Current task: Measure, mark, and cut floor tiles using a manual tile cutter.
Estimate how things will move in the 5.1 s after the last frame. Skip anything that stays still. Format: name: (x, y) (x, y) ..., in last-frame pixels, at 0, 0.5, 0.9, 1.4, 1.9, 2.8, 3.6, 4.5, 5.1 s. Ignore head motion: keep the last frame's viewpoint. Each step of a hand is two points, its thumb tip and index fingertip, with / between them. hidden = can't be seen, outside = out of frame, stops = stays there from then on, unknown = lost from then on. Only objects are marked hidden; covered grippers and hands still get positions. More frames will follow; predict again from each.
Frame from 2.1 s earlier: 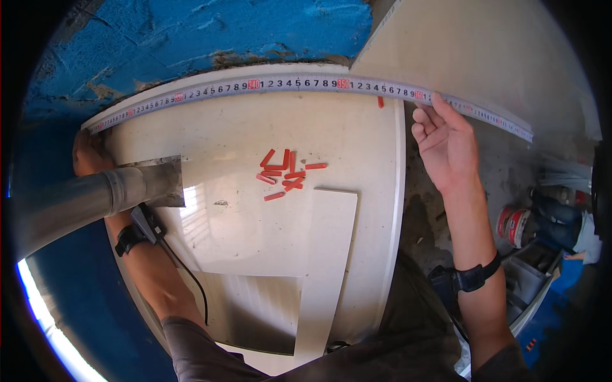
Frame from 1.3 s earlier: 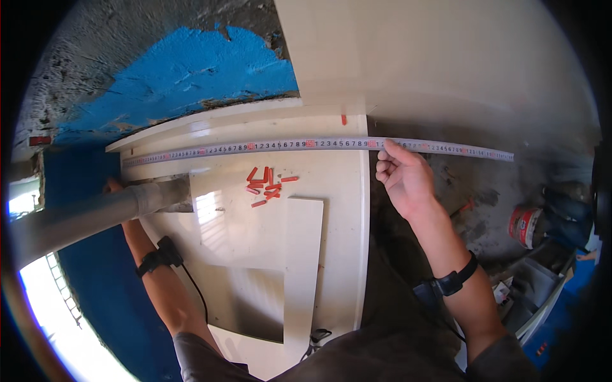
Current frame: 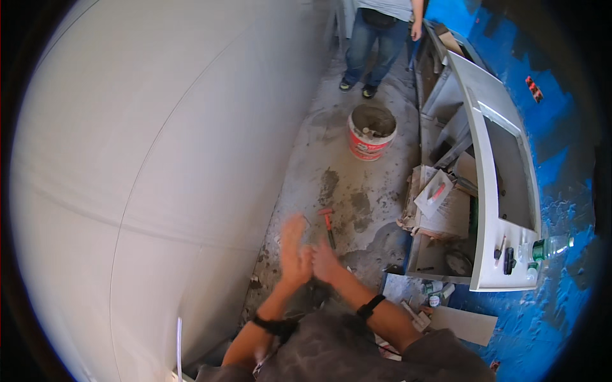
left hand: (300, 245)/(293, 227) (321, 244)/(331, 240) (257, 264)/(262, 266) (253, 264)/(254, 264) (249, 237)/(245, 237) (221, 305)/(219, 308) (241, 318)/(235, 321) (247, 308)/(246, 307) (243, 291)/(245, 293)
right hand: (325, 236)/(312, 245) (331, 259)/(330, 252) (405, 285)/(405, 284) (380, 280)/(380, 279) (378, 295)/(379, 296) (387, 253)/(392, 253) (387, 344)/(390, 343) (377, 294)/(381, 294) (371, 313)/(376, 312)

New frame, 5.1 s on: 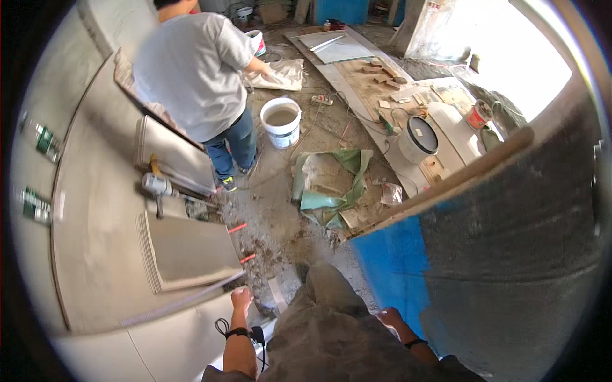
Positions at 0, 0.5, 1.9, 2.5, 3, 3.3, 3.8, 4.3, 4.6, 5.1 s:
left hand: (245, 289)/(246, 291) (239, 329)/(240, 332) outside outside outside outside outside outside outside unknown
right hand: (373, 314)/(378, 313) (366, 304)/(366, 303) (466, 61)/(473, 46) (431, 69)/(425, 52) (328, 319)/(326, 312) (284, 326)/(287, 323) (161, 321)/(165, 320) (158, 365)/(159, 364) (156, 370)/(158, 369) outside

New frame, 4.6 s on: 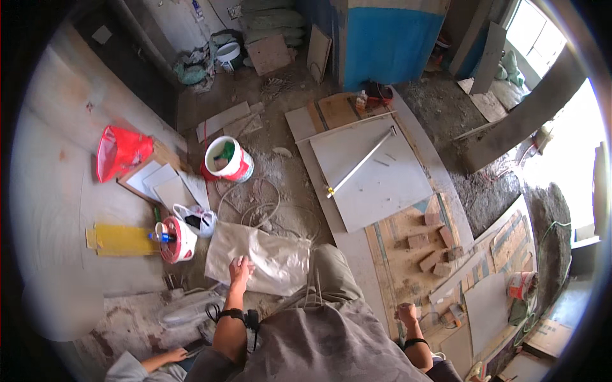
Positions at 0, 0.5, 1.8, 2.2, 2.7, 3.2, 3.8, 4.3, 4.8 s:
left hand: (246, 256)/(247, 260) (221, 152)/(222, 153) (280, 36)/(280, 36) (316, 25)/(316, 27) stops
right hand: (396, 305)/(395, 307) (356, 223)/(359, 222) (324, 58)/(323, 59) (340, 52)/(341, 56) (335, 48)/(336, 53) (335, 44)/(336, 50) stops

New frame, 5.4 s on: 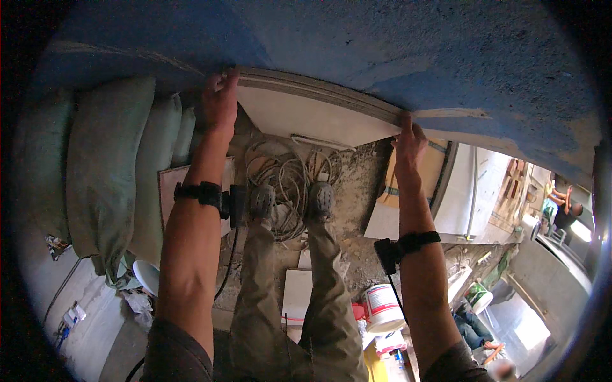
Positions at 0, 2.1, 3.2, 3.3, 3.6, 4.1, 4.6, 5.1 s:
left hand: (233, 71)/(229, 79) (228, 128)/(231, 122) (268, 171)/(271, 165) (285, 174)/(287, 167) (341, 209)/(342, 198) (328, 258)/(329, 247) (286, 242)/(287, 233) (118, 199)/(115, 195)
right hand: (404, 114)/(401, 126) (383, 134)/(388, 131) (358, 222)/(367, 210) (348, 248)/(356, 236) (337, 351)/(337, 350) (346, 352)/(345, 349) (300, 344)/(299, 341) (234, 355)/(235, 351)

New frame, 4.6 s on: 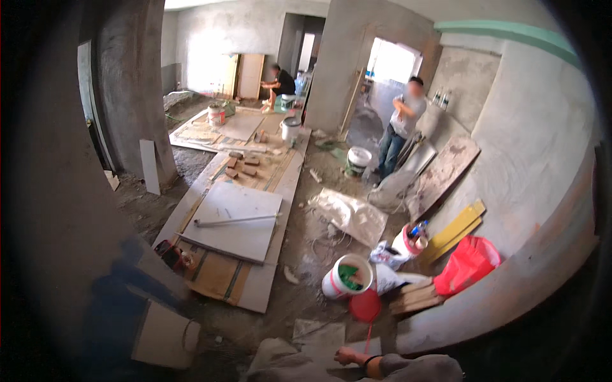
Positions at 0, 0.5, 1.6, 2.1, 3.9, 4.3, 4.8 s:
left hand: (200, 357)/(203, 356) outside (160, 374)/(167, 381) (138, 356)/(142, 359) (146, 356)/(146, 361) stops
right hand: (334, 359)/(337, 359) outside (197, 297)/(198, 294) (159, 294)/(164, 292) (167, 308)/(168, 297) (170, 308)/(172, 299) (170, 308)/(171, 307)

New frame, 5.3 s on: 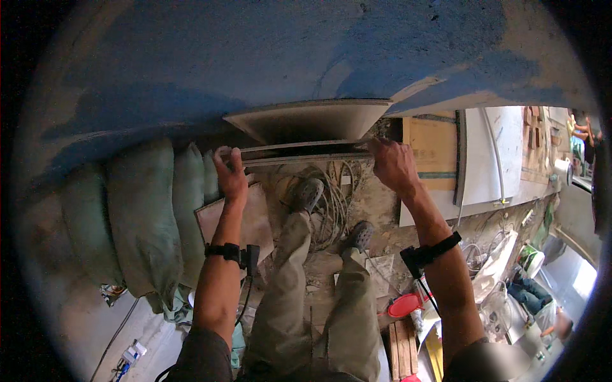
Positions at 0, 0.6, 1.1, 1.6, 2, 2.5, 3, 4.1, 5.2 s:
left hand: (235, 150)/(228, 147) (232, 157)/(224, 154) (258, 157)/(245, 151) (329, 159)/(321, 157) (327, 167)/(322, 161) (327, 163)/(322, 161) (329, 162)/(318, 161) (335, 161)/(314, 164) (358, 160)/(342, 164)
right hand: (378, 153)/(372, 144) (395, 156)/(403, 158) (372, 134)/(376, 138) (369, 141)/(371, 141) (367, 144)/(367, 144) (367, 145)/(369, 144) (366, 144)/(368, 145) (375, 160)/(370, 143) (375, 146)/(369, 143)

